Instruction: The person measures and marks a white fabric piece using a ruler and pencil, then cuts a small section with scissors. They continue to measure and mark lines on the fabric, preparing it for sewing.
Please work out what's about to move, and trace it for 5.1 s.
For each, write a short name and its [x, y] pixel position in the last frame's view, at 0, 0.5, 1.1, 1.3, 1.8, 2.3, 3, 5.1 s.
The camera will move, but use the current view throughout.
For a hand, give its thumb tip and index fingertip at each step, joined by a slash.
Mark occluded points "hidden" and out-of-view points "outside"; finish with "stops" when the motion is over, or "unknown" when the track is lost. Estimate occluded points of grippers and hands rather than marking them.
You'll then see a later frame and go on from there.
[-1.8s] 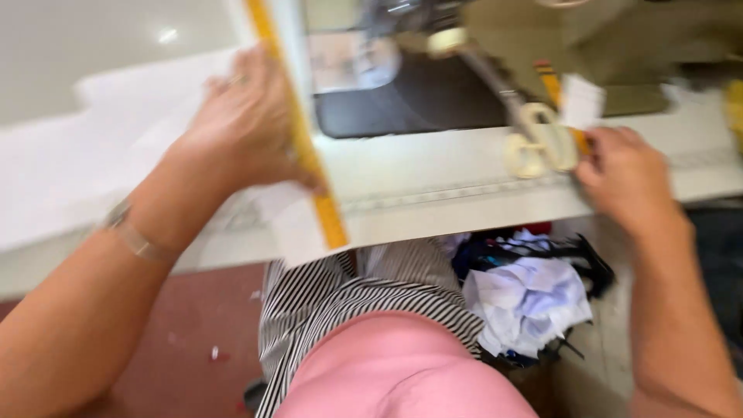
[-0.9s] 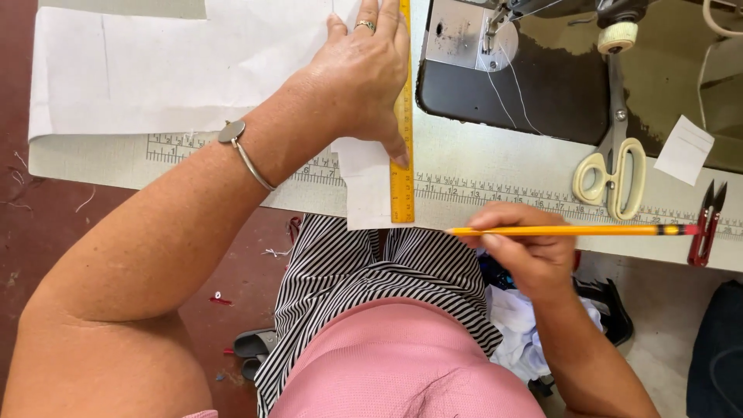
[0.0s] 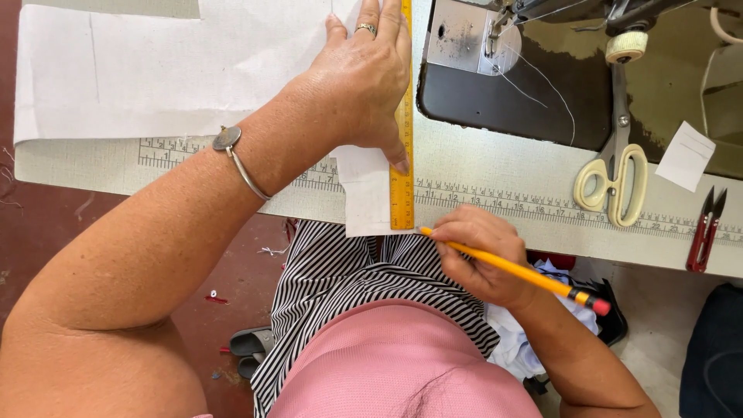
yellow ruler: [403, 102] [403, 102] [403, 102] [403, 102] [375, 107] [352, 131] [350, 177] hidden
yellow pencil: [514, 269] [543, 115] outside outside outside [371, 24] [428, 184] hidden
large white fabric piece: [232, 72] [232, 72] [232, 72] [232, 72] [232, 72] [234, 75] [274, 5] [321, 77]
left hand: [409, 180]/[402, 14] [398, 188]/[400, 27] [371, 204]/[376, 51] [371, 203]/[376, 51] [376, 199]/[376, 46] [368, 129]/[314, 35] [357, 163]/[387, 94] [422, 238]/[436, 202]
right hand: [440, 242]/[433, 239] [476, 90]/[466, 71] outside outside [367, 0]/outside [370, 45]/outside [438, 208]/[458, 195] unknown

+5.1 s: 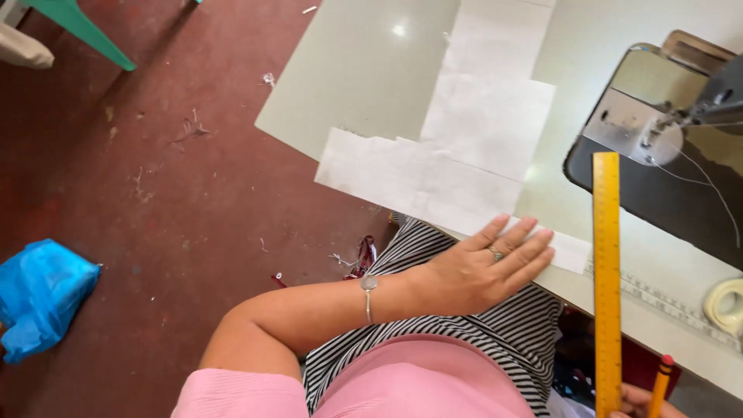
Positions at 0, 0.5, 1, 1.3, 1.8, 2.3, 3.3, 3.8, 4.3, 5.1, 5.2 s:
yellow ruler: hidden hidden [634, 282] [640, 270] [629, 244] [639, 250] [632, 239] [629, 232] [628, 230] [650, 248] [651, 250]
yellow pencil: hidden hidden [687, 389] [734, 400] [646, 361] [560, 323] [659, 304] [666, 294] [683, 300] [705, 300] [707, 303]
large white fabric piece: [482, 122] [490, 120] [484, 124] [482, 135] [492, 131] [498, 132] [490, 132] [496, 125] [498, 125] [485, 118] [486, 118]
left hand: [524, 282]/[552, 253] [524, 280]/[553, 256] [318, 205]/[313, 182] [456, 252]/[466, 245] [562, 264]/[559, 243] [563, 259]/[557, 251] [566, 260]/[560, 237] [536, 243]/[539, 253] [531, 244]/[554, 236] [339, 173]/[332, 147] [334, 167]/[333, 148]

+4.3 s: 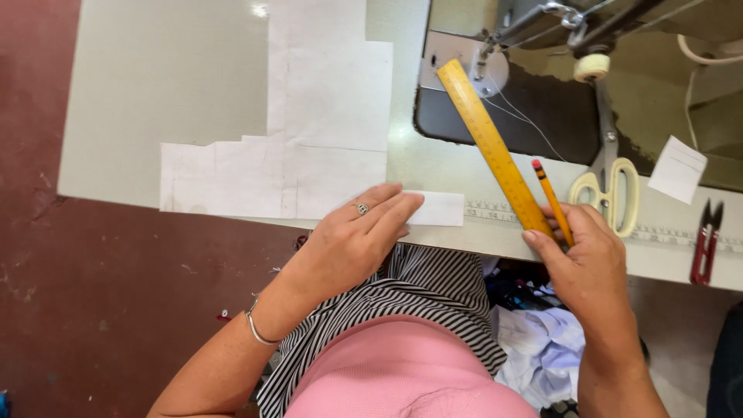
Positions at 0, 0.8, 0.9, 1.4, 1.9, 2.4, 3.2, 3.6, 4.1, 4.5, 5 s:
yellow ruler: [497, 157] [521, 165] [522, 167] [521, 182] [394, 189] [307, 200] [309, 189] [309, 190] [303, 192] stops
yellow pencil: [554, 206] [573, 196] [575, 198] [590, 201] [453, 180] [363, 189] [406, 225] [408, 229] [403, 235] [402, 239] [393, 238]
large white fabric piece: [325, 104] [314, 100] [314, 99] [319, 93] [360, 76] [346, 103] [339, 90] stops
left hand: [400, 214]/[417, 199] [185, 211]/[159, 186] [175, 206]/[161, 188] [148, 210]/[164, 194] [335, 201]/[267, 143] [272, 192]/[210, 160] [287, 187]/[206, 150] [288, 189]/[206, 150] [285, 189]/[201, 152] [289, 192]/[207, 152] [294, 195]/[208, 148]
right hand: [530, 234]/[542, 210] [535, 225]/[554, 204] [539, 226]/[554, 206] [549, 237]/[560, 220] [449, 217]/[429, 189] [363, 223]/[342, 190] [409, 248]/[394, 204] [412, 252]/[394, 210] [411, 256]/[390, 216] [410, 258]/[388, 219] [402, 256]/[380, 215]

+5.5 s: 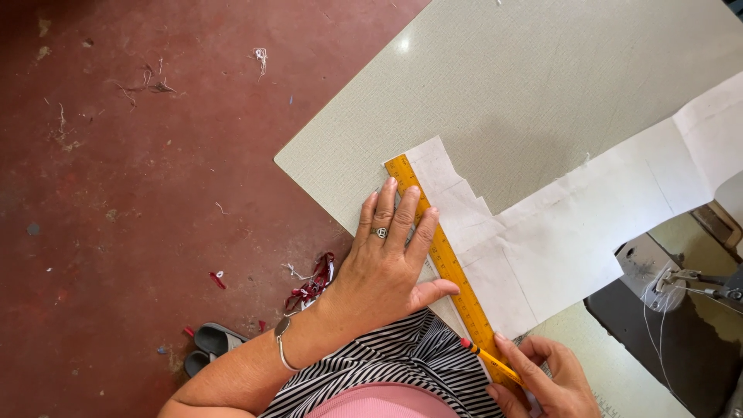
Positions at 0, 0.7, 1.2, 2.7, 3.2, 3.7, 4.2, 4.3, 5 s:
yellow ruler: [455, 276] [455, 275] [453, 276] [451, 260] [472, 278] [467, 279] [456, 274] [459, 279] [464, 276]
yellow pencil: [497, 363] [500, 360] [497, 361] [525, 391] [532, 379] [537, 369] [526, 372] [530, 377] [542, 385]
left hand: [461, 289]/[432, 211] [460, 298]/[437, 217] [462, 299]/[429, 204] [466, 295]/[426, 193] [471, 282]/[427, 191] [465, 292]/[426, 203] [435, 257]/[420, 197] [405, 240]/[422, 199] [404, 213]/[426, 205]
right hand: [493, 386]/[497, 337] [495, 385]/[501, 336] [494, 386]/[501, 337] [511, 403]/[548, 388] unknown

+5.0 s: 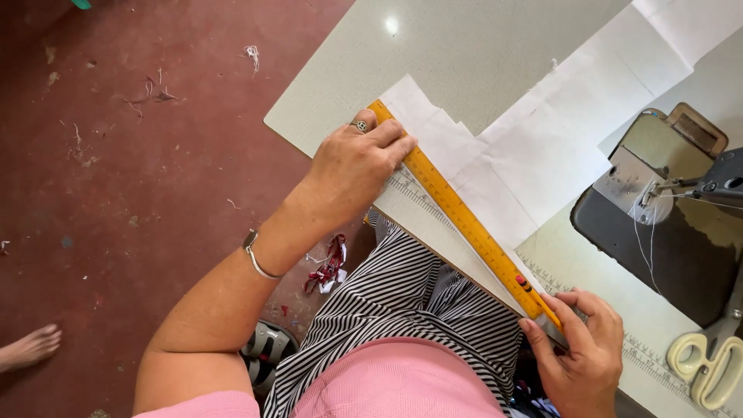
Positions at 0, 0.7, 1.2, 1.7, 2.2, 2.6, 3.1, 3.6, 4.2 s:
yellow ruler: [453, 207] [449, 204] [454, 207] [456, 200] [455, 203] [443, 192] [437, 192] [443, 201] [443, 196]
yellow pencil: [540, 302] [532, 305] [506, 293] [457, 237] [472, 239] [470, 236] [461, 246] stops
left hand: [389, 153]/[409, 143] [409, 161]/[406, 139] [411, 160]/[406, 145] [416, 150]/[408, 143] [406, 130]/[404, 140] [401, 132]/[395, 135] [369, 101]/[397, 100] [366, 106]/[390, 109] [373, 96]/[357, 100]
right hand: [525, 320]/[548, 295] [521, 316]/[540, 294] [512, 277]/[521, 260] [474, 230]/[475, 207] [476, 233]/[477, 212] [475, 233]/[473, 209] [463, 237]/[468, 215] stops

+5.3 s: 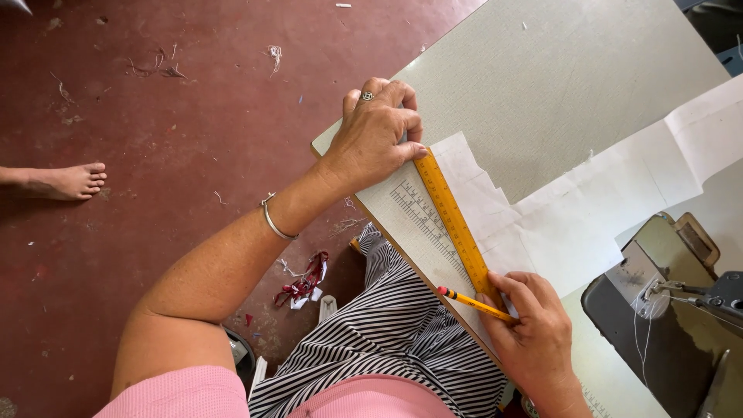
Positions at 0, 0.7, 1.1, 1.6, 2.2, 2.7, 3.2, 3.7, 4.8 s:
yellow ruler: [468, 250] [470, 251] [478, 253] [488, 256] [491, 261] [484, 259] [481, 267] stops
yellow pencil: [478, 305] [474, 302] [543, 355] [553, 365] [545, 370] [543, 369] [541, 371] [678, 372] [500, 190]
left hand: [428, 155]/[410, 152] [441, 211]/[448, 182] [457, 229]/[455, 182] [467, 221]/[461, 179] [464, 218]/[461, 179] [475, 252]/[453, 169] [489, 271]/[451, 172] [487, 275]/[447, 176] [492, 284]/[450, 186]
right hand: [482, 298]/[490, 277] [490, 302]/[494, 276] [529, 357]/[538, 335] [537, 377]/[553, 362] [537, 377]/[552, 364] [541, 376]/[551, 368] [527, 375]/[542, 377] [609, 344]/[591, 322] [482, 174]/[466, 161]

